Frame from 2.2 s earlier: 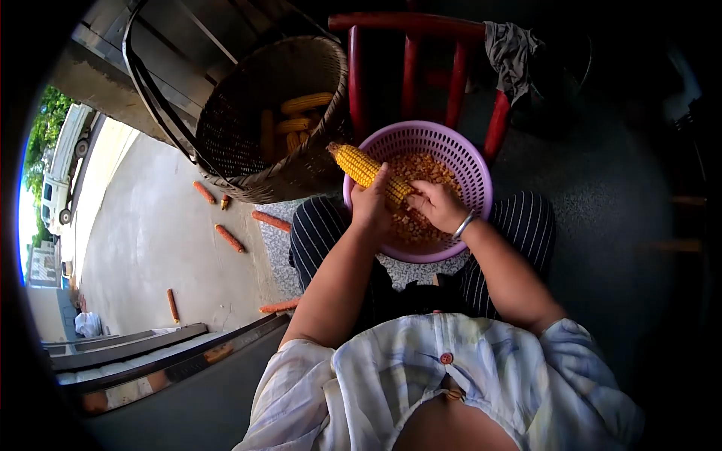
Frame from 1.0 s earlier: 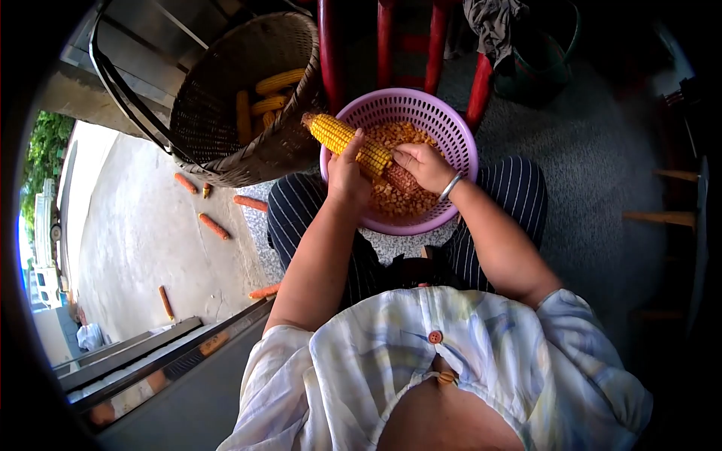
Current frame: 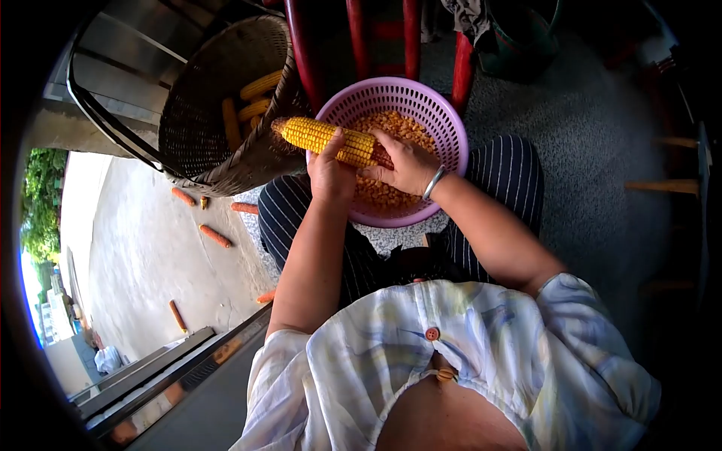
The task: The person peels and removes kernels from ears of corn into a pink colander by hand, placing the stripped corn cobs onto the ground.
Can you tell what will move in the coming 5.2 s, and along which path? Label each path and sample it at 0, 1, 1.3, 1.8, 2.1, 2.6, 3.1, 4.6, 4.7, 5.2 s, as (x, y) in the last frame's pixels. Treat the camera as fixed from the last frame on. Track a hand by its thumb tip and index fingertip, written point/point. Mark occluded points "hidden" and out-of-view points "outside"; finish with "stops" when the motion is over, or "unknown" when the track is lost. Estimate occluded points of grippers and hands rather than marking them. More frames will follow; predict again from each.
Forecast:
right hand: (365, 168)/(375, 130) (374, 155)/(366, 157) (364, 163)/(368, 144) (366, 170)/(371, 141) (369, 161)/(373, 155) (367, 169)/(368, 146) (367, 171)/(375, 146) (365, 172)/(365, 162) (364, 166)/(366, 162) (369, 155)/(369, 156)

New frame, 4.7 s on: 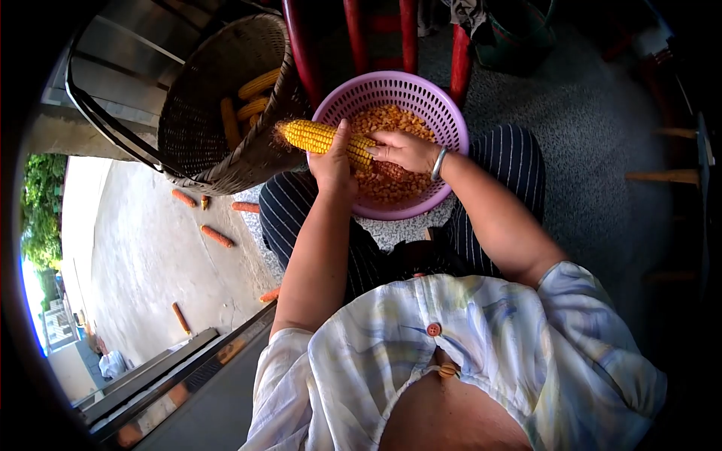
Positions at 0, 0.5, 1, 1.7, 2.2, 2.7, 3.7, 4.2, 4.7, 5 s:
left hand: (346, 126)/(335, 125) (343, 125)/(336, 126) (332, 124)/(327, 123) (335, 124)/(326, 121) (335, 122)/(333, 123) (333, 123)/(330, 122) (334, 121)/(332, 117) (328, 119)/(329, 119) (329, 122)/(334, 116) (334, 121)/(334, 115)
right hand: (365, 158)/(367, 155) (370, 148)/(370, 149) (367, 159)/(361, 142) (377, 157)/(368, 135) (377, 143)/(374, 129) (375, 156)/(372, 141) (372, 161)/(369, 140) (375, 144)/(364, 130) (378, 143)/(365, 132) (371, 137)/(365, 139)

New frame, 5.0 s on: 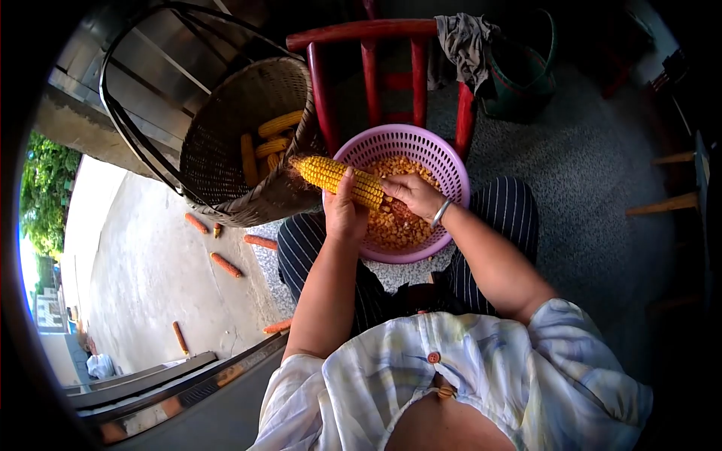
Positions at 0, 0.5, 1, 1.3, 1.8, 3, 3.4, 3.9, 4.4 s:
partly shelled yellow corn ear: (350, 185) (348, 185) (351, 183) (350, 184) (344, 185) (347, 184) (346, 186) (347, 187) (370, 164)
left hand: (351, 171)/(351, 166) (346, 173)/(352, 163) (351, 177)/(357, 164) (347, 183)/(350, 162) (338, 190)/(345, 165) (334, 185)/(345, 167) (336, 180)/(345, 167) (337, 184)/(347, 168) (341, 166)/(330, 162)
right hand: (382, 188)/(376, 188) (383, 187)/(373, 188) (377, 191)/(377, 194) (380, 197)/(375, 186) (381, 202)/(377, 178) (380, 200)/(377, 171) (380, 208)/(373, 179) (378, 213)/(371, 192) (372, 198)/(377, 187)

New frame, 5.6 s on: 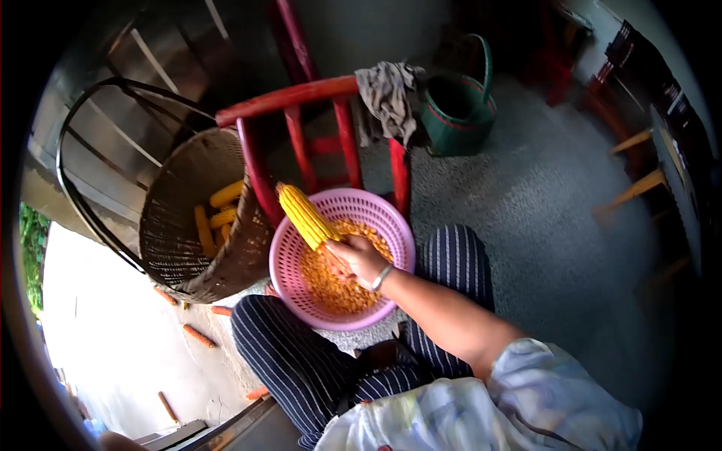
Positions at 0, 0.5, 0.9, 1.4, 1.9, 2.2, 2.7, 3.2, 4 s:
partly shelled yellow corn ear: (312, 223) (320, 222) (321, 224) (316, 228) (314, 230) (309, 228) (304, 245) (306, 248) (294, 250)
left hand: (89, 388)/(75, 349) (95, 378)/(83, 342) (101, 372)/(89, 337) (103, 366)/(93, 332) (104, 387)/(90, 351) (107, 415)/(88, 371) (281, 226)/(286, 219) (280, 230)/(285, 222) (272, 229)/(274, 227)
right hand: (330, 242)/(328, 251) (323, 261)/(325, 248) (343, 226)/(328, 240) (334, 240)/(330, 241) (330, 245)/(329, 250) (338, 234)/(341, 251) (325, 276)/(333, 237) (325, 274)/(331, 242) (323, 272)/(325, 251)

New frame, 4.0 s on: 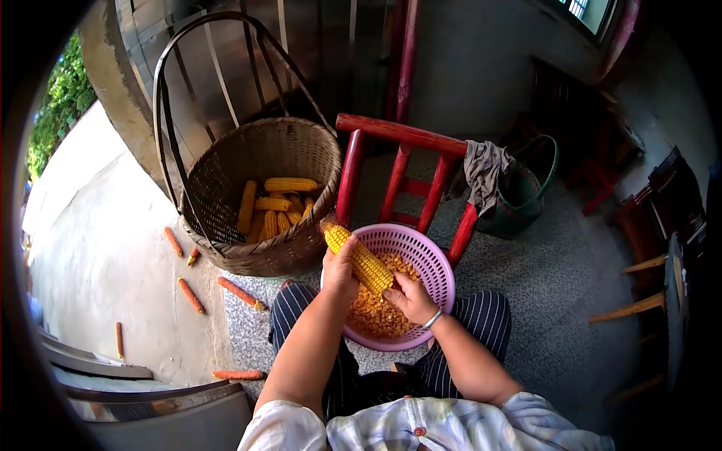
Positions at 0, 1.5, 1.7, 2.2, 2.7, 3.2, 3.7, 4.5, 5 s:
partly shelled yellow corn ear: (363, 264) (366, 265) (366, 266) (369, 267) (364, 265) (395, 264) (416, 256) (424, 262) (424, 261)
left hand: (352, 238)/(352, 236) (357, 241)/(356, 238) (356, 242)/(356, 238) (358, 243)/(360, 239) (350, 242)/(359, 238) (375, 242)/(390, 235) (416, 293)/(410, 293) (406, 280)/(414, 293) (418, 288)/(407, 282)
right hand: (384, 292)/(386, 275) (382, 291)/(388, 273) (390, 287)/(389, 272) (385, 292)/(381, 286) (387, 287)/(382, 287) (390, 276)/(385, 265) (411, 256)/(408, 252) (426, 251)/(418, 248) (417, 252)/(426, 244)

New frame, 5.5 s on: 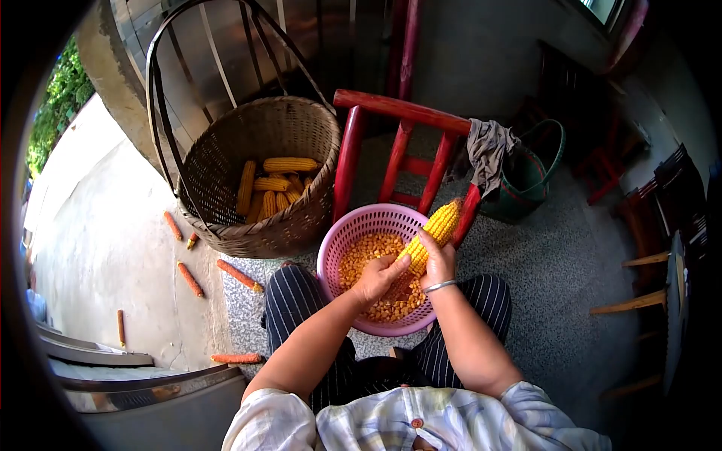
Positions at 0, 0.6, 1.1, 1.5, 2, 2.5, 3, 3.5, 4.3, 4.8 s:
left hand: (408, 256)/(412, 266) (395, 247)/(411, 257) (399, 258)/(415, 273) (400, 256)/(413, 274) (406, 258)/(412, 271) (402, 258)/(413, 269) (409, 262)/(410, 269) (402, 257)/(410, 266) (405, 256)/(409, 271) (404, 258)/(400, 278)
right hand: (421, 233)/(427, 225) (428, 237)/(422, 228) (442, 240)/(428, 224) (442, 237)/(426, 225) (431, 235)/(420, 229) (429, 236)/(422, 228) (426, 233)/(421, 228) (430, 226)/(424, 223) (424, 229)/(425, 224) (422, 230)/(425, 220)

